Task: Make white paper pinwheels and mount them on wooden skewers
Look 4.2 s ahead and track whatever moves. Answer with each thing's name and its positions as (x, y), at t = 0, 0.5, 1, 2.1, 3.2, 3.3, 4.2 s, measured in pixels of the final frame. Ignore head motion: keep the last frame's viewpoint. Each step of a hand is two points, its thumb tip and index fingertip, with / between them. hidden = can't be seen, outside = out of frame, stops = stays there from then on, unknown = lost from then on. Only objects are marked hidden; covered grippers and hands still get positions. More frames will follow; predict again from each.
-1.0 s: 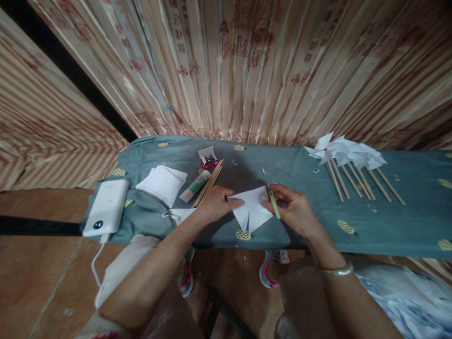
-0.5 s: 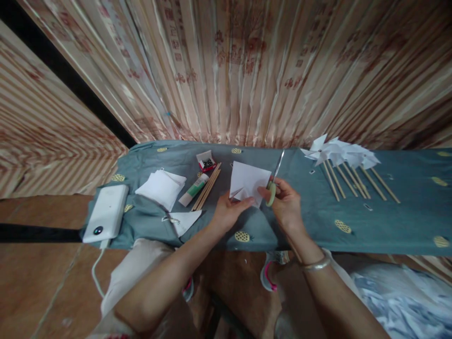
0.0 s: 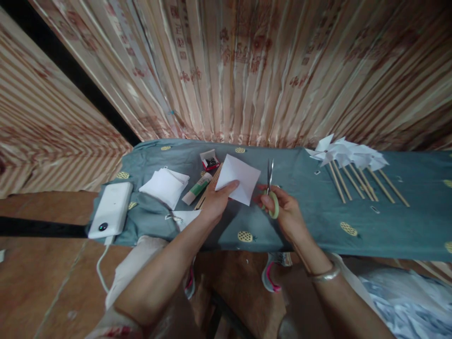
white paper square with diagonal slits: (238, 179) (226, 170) (231, 173) (231, 174) (236, 176) (237, 177) (239, 179)
green-handled scissors: (270, 191) (255, 218) (254, 216) stops
left hand: (241, 181)/(235, 181) (230, 172)/(225, 175) (233, 176)/(229, 177) (232, 176)/(229, 178) (238, 184)/(233, 182) (239, 184)/(234, 183) (241, 186)/(237, 186)
right hand: (259, 197)/(259, 191) (250, 230)/(243, 221) (250, 226)/(243, 219) (249, 228)/(245, 219) stops

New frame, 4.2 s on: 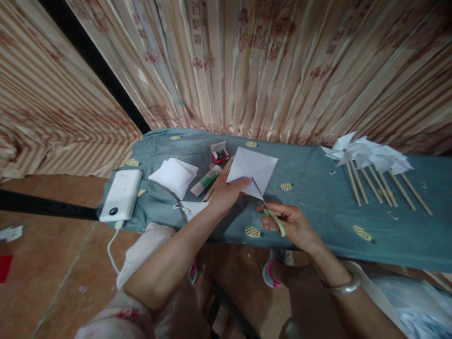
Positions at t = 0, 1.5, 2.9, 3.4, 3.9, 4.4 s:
white paper square with diagonal slits: (252, 172) hidden (280, 175) (260, 172) (231, 158) (238, 162)
green-handled scissors: (267, 209) (304, 185) (314, 171) (293, 172) (258, 201) (258, 207)
right hand: (260, 223)/(257, 212) (289, 190)/(286, 186) (292, 175)/(300, 170) (273, 174)/(279, 172) (257, 209)/(246, 204) (251, 219)/(247, 213)

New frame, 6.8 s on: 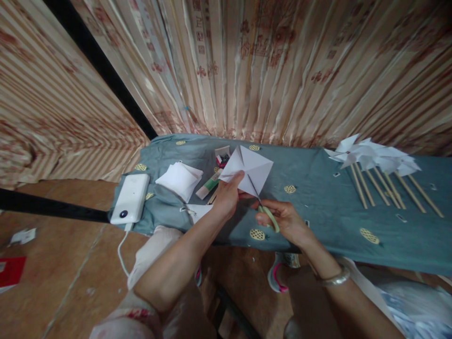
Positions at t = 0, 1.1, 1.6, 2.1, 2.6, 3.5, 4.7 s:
white paper square with diagonal slits: (247, 170) (235, 164) (267, 197) (277, 190) (289, 176) (234, 162) (240, 168)
green-handled scissors: (263, 206) (273, 215) (300, 187) (310, 183) (325, 174) (261, 202) (257, 207)
left hand: (245, 171)/(245, 169) (235, 165)/(235, 162) (266, 195)/(265, 194) (274, 204)/(269, 208) (281, 205)/(276, 202) (229, 166)/(237, 162) (235, 169)/(239, 163)
right hand: (253, 222)/(252, 211) (264, 223)/(262, 217) (280, 195)/(285, 185) (286, 188)/(295, 182) (301, 177)/(309, 175) (254, 209)/(250, 206) (248, 219)/(245, 214)

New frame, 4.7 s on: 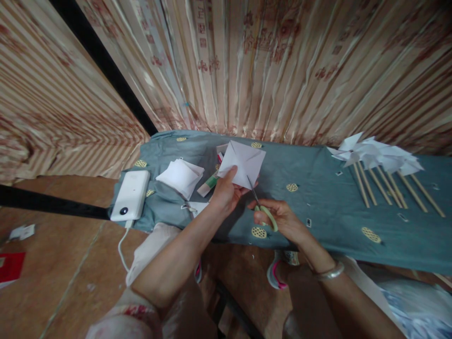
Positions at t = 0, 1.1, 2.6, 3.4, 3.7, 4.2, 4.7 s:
white paper square with diagonal slits: (242, 165) (244, 167) (247, 170) (254, 180) (267, 194) (266, 195) (263, 194)
green-handled scissors: (259, 205) (260, 204) (262, 205) (305, 208) (313, 196) (318, 194) (321, 196)
left hand: (237, 166)/(241, 160) (239, 169)/(244, 163) (242, 172)/(247, 166) (252, 184)/(255, 179) (270, 204)/(273, 204) (276, 224)/(280, 217) (269, 225)/(266, 201)
right hand: (251, 217)/(247, 212) (250, 216)/(251, 211) (250, 215)/(253, 212) (301, 214)/(308, 206) (312, 204)/(319, 200) (318, 198)/(321, 197) (266, 188)/(274, 172)

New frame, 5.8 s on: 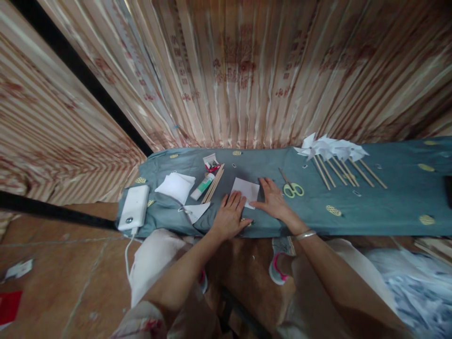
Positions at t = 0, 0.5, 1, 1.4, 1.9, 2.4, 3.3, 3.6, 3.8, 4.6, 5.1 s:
green and white glue stick: (203, 186) (203, 186) (203, 183) (223, 178) (241, 169) (258, 169) (271, 172) (272, 170) (265, 174) (255, 181) (254, 180)
translucent white glue stick cap: (196, 195) (196, 195) (202, 192) (208, 190) (206, 180) (201, 184) stops
left hand: (252, 220)/(247, 199) (229, 199)/(227, 184) (201, 189)/(200, 189) (216, 180)/(220, 182) (214, 176)/(215, 177) (208, 187)/(206, 183) (246, 204)/(250, 188) (248, 215)/(250, 195) (251, 218)/(251, 197) stops
right hand: (251, 202)/(259, 179) (252, 181)/(259, 169) (247, 180)/(251, 170) (229, 178)/(226, 175) (244, 163)/(245, 167) (261, 159)/(259, 166) (268, 165)/(271, 167) (268, 165)/(269, 170) (255, 172)/(257, 174) (244, 182)/(246, 184) (243, 183)/(247, 184)

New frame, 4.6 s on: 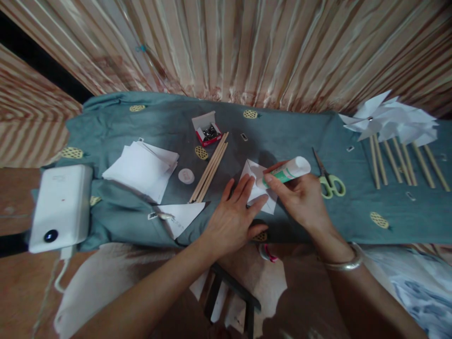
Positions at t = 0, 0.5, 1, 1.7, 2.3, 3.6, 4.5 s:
green and white glue stick: (284, 174) (281, 172) (279, 172) (274, 174) (274, 177) (282, 175) (277, 171)
right hand: (264, 176)/(265, 176) (263, 176)/(265, 174) (262, 176)/(266, 173) (255, 177)/(261, 177) (254, 183)/(258, 180) (261, 181)/(266, 178) (257, 177)/(261, 175)

